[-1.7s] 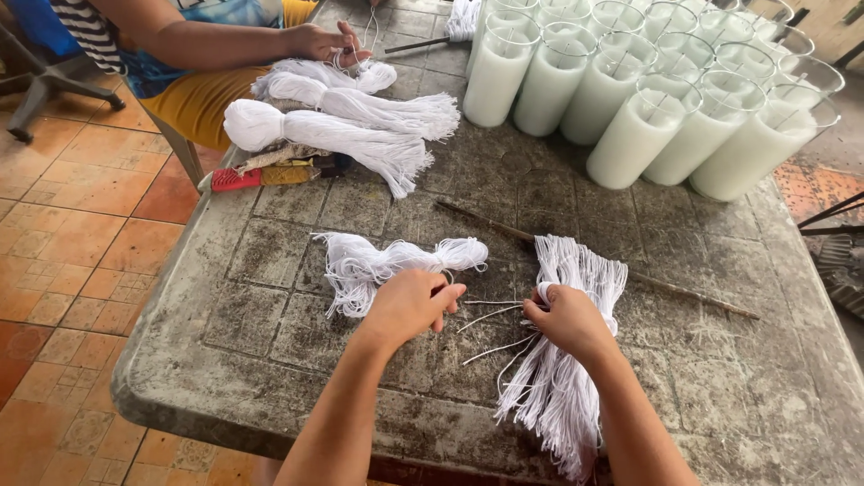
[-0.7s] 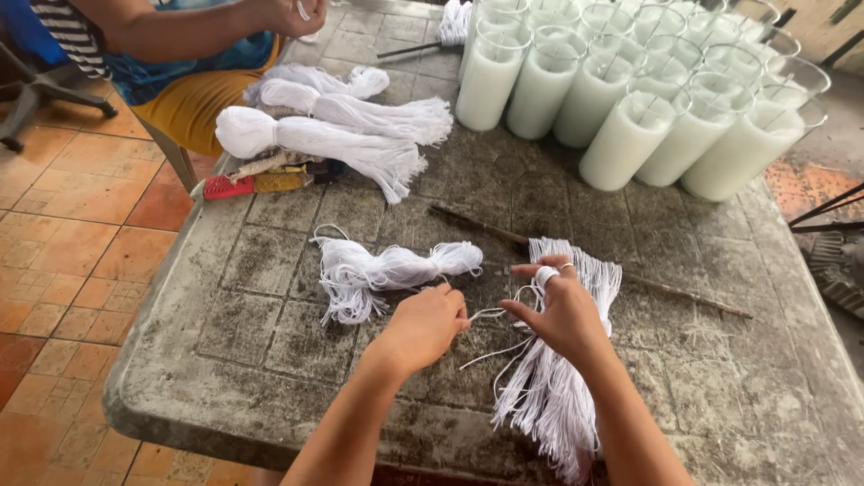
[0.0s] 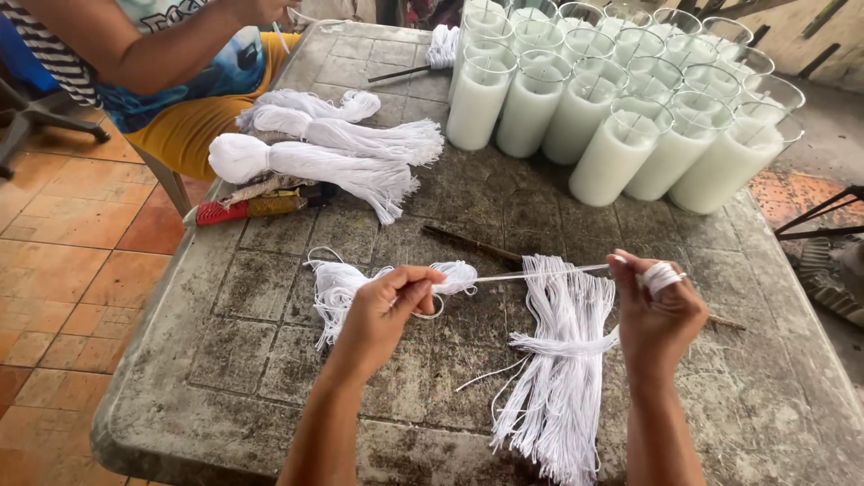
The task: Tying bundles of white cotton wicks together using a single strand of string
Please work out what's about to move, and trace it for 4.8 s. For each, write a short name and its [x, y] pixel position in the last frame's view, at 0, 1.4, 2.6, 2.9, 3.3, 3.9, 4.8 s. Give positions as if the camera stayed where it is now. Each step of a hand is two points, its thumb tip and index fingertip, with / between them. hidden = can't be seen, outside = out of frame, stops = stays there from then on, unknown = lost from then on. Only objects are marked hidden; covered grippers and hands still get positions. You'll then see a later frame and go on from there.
small bunch of white wicks: [657, 279] [561, 332] [541, 309] [539, 310] [536, 307] [555, 308] [539, 328]
single white string strand: [527, 275] [486, 330] [505, 313] [511, 306] [499, 317] [501, 328] hidden
left hand: [428, 296]/[443, 284] [526, 334]/[527, 338] [497, 315]/[492, 317] [502, 316]/[500, 310] [484, 307]/[484, 315] [484, 323]/[480, 334] [529, 338]/[519, 320]
right hand: [613, 259]/[624, 257] [522, 352]/[519, 338] [511, 323]/[514, 322] [517, 314]/[514, 327] [520, 308]/[517, 328] [550, 300]/[506, 308] [553, 308]/[526, 312]

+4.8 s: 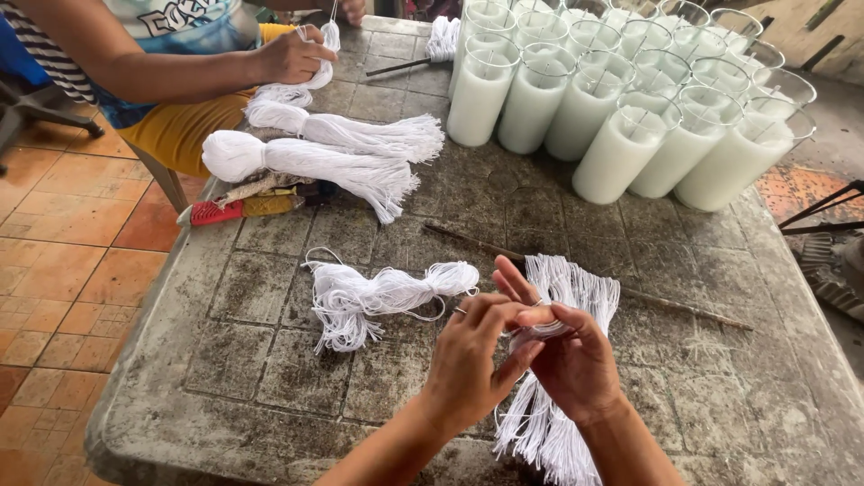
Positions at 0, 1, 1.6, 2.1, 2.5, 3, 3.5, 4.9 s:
loose looped skein of white string: [386, 290] [385, 282] [394, 297] [360, 282] [391, 300] stops
small bunch of white wicks: [543, 328] [560, 291] [541, 301] [692, 313] [569, 333] [570, 297] [503, 333] [541, 317]
single white string strand: hidden hidden hidden [597, 264] [505, 299] [492, 358] [464, 357] [510, 319]
left hand: [532, 337]/[521, 318] [462, 292]/[460, 282] [475, 300]/[472, 290] [408, 279]/[407, 268] [484, 299]/[497, 261] [463, 331]/[459, 328] [449, 357]/[444, 348] [522, 334]/[498, 282]
right hand: [557, 307]/[529, 312] [536, 300]/[522, 305] [495, 311]/[501, 306] [750, 264]/[751, 274] [521, 321]/[533, 304] [537, 332]/[544, 325] [485, 366]/[494, 359] [499, 333]/[502, 326]

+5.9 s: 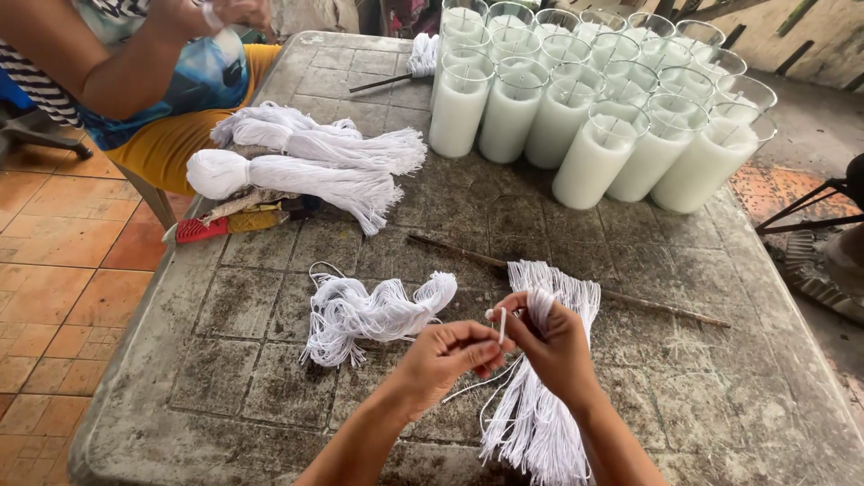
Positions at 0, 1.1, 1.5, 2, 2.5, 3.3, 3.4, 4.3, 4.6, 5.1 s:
small bunch of white wicks: [540, 306] [540, 313] [528, 315] [519, 310] [506, 319] [525, 320] [528, 317] [513, 333] [527, 325] [527, 322]
single white string strand: [502, 327] [495, 325] [495, 318] [495, 325] [484, 326] [477, 317] [489, 326] hidden hidden hidden
left hand: [494, 350]/[506, 350] [500, 348]/[481, 339] [479, 330]/[483, 323] [484, 324]/[480, 318] [475, 318]/[478, 309] [463, 316]/[468, 321] [476, 326]/[478, 329] [513, 345]/[505, 328] [497, 341]/[486, 335] [494, 350]/[467, 280]
right hand: [502, 322]/[498, 319] [499, 321]/[501, 322] [495, 328]/[494, 327] [504, 308]/[502, 328] [500, 317]/[471, 316] [487, 322]/[482, 327] [496, 317]/[480, 318] [524, 305]/[503, 318] [548, 292]/[515, 273] [552, 288]/[521, 268]

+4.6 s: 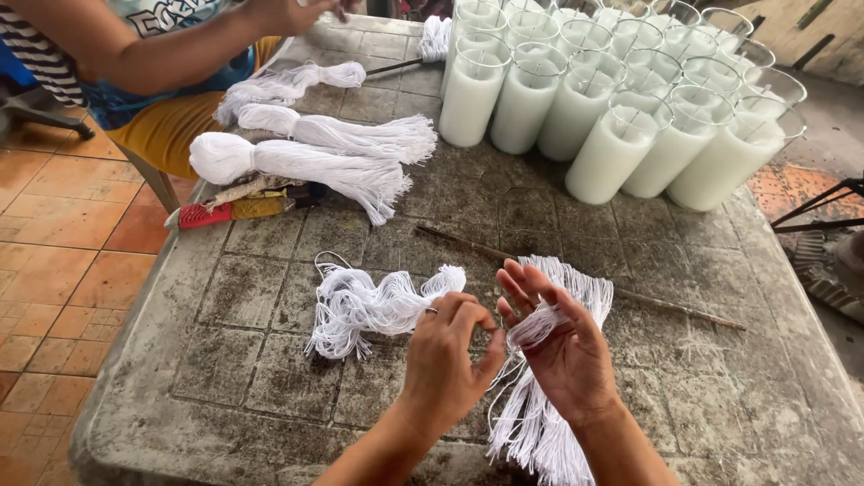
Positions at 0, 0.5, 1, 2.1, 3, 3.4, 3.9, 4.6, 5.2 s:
loose looped skein of white string: [381, 302] [381, 302] [357, 305] [404, 328] [362, 301] stops
small bunch of white wicks: [536, 327] [535, 323] [589, 343] [567, 312] [563, 339] [612, 276] [485, 319] [488, 320] [503, 330]
single white string strand: hidden hidden hidden hidden hidden [468, 335] [444, 347] [445, 343] [474, 335]
left hand: [502, 342]/[491, 335] [500, 351]/[473, 278] [431, 290]/[423, 266] [471, 327]/[477, 319] [479, 337]/[494, 283] [421, 323]/[424, 313] [418, 382]/[409, 388] [410, 369]/[402, 373] [459, 329]/[465, 319]
right hand: [559, 293]/[524, 272] [563, 289]/[531, 267] [672, 281]/[671, 286] [512, 307]/[513, 302] [526, 327]/[530, 319] [558, 298]/[580, 276] [459, 352]/[464, 333] [456, 359]/[462, 334] [474, 345]/[466, 354]

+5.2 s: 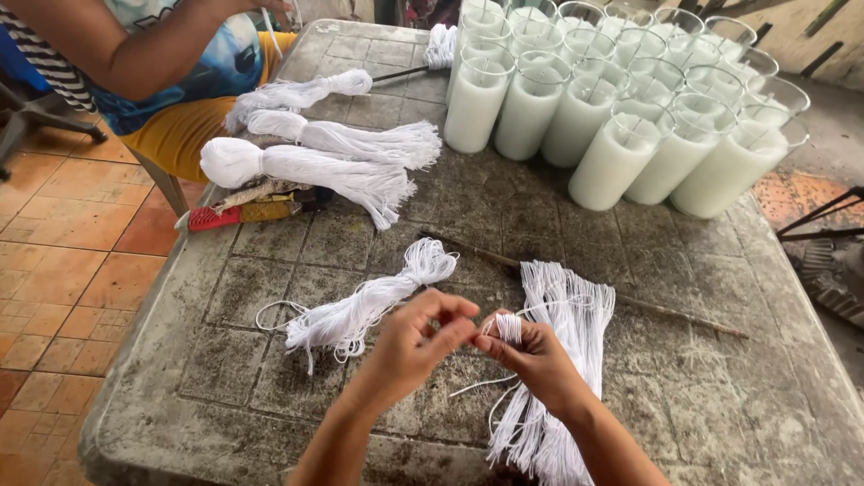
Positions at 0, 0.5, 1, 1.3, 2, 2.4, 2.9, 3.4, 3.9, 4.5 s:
small bunch of white wicks: [508, 328] [503, 325] [629, 298] [655, 288] [557, 334] [543, 327] [548, 323] [532, 323] stops
single white string strand: [479, 332] [484, 324] [520, 299] [504, 275] [513, 346] [477, 333] [509, 335] [503, 325] [501, 321] [489, 328]
left hand: [465, 326]/[471, 316] [482, 325]/[478, 328] [471, 321]/[486, 329] [404, 280]/[400, 281] [510, 355]/[515, 360] [488, 339]/[493, 330] [504, 353]/[486, 354] [486, 325]/[494, 321] [496, 332]/[492, 325] [471, 319]/[472, 326]
right hand: [479, 342]/[472, 350] [475, 339]/[476, 350] [571, 285]/[586, 286] [608, 274]/[618, 271] [513, 350]/[507, 337] [508, 353]/[509, 343] [510, 328]/[509, 325] [503, 334]/[499, 327] [510, 318]/[498, 338] [510, 327]/[510, 339]

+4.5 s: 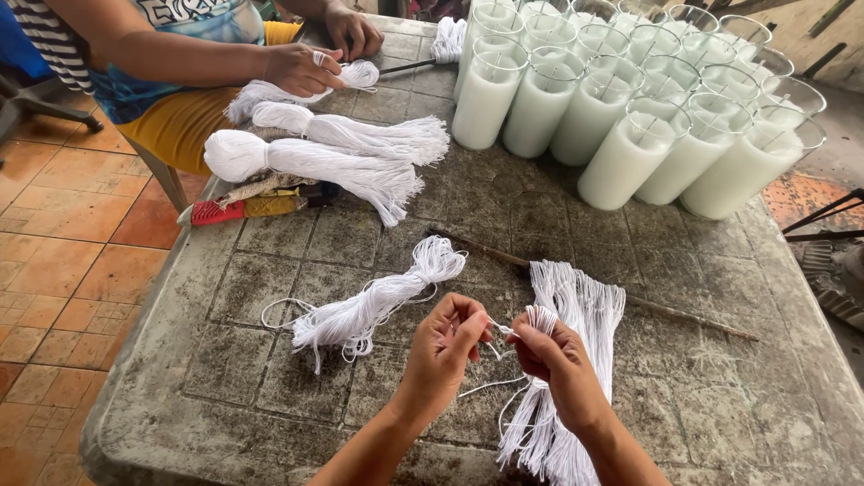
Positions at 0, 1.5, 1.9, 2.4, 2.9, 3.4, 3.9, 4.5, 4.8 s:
loose looped skein of white string: [375, 298] [375, 298] [375, 298] [408, 309] [441, 310] [283, 259] [369, 313] stops
small bunch of white wicks: [540, 321] [543, 339] [554, 342] [564, 337] [565, 320] [683, 309] [585, 316] [540, 311] [622, 278]
single white string strand: hidden hidden hidden hidden hidden [496, 296] [522, 316] [482, 335] [489, 332]
left hand: [484, 320]/[485, 327] [529, 353]/[514, 342] [484, 311]/[473, 303] [437, 309]/[445, 286] [455, 312]/[471, 298] [302, 280]/[294, 261] [503, 349]/[524, 306] [465, 329]/[481, 316] [460, 336]/[464, 329]
right hand: [522, 329]/[521, 341] [555, 312]/[504, 292] [583, 300]/[552, 294] [556, 306]/[543, 303] [538, 304]/[523, 319] [679, 272]/[664, 276] [537, 318]/[536, 306] [519, 323]/[508, 327] [579, 294]/[590, 285]

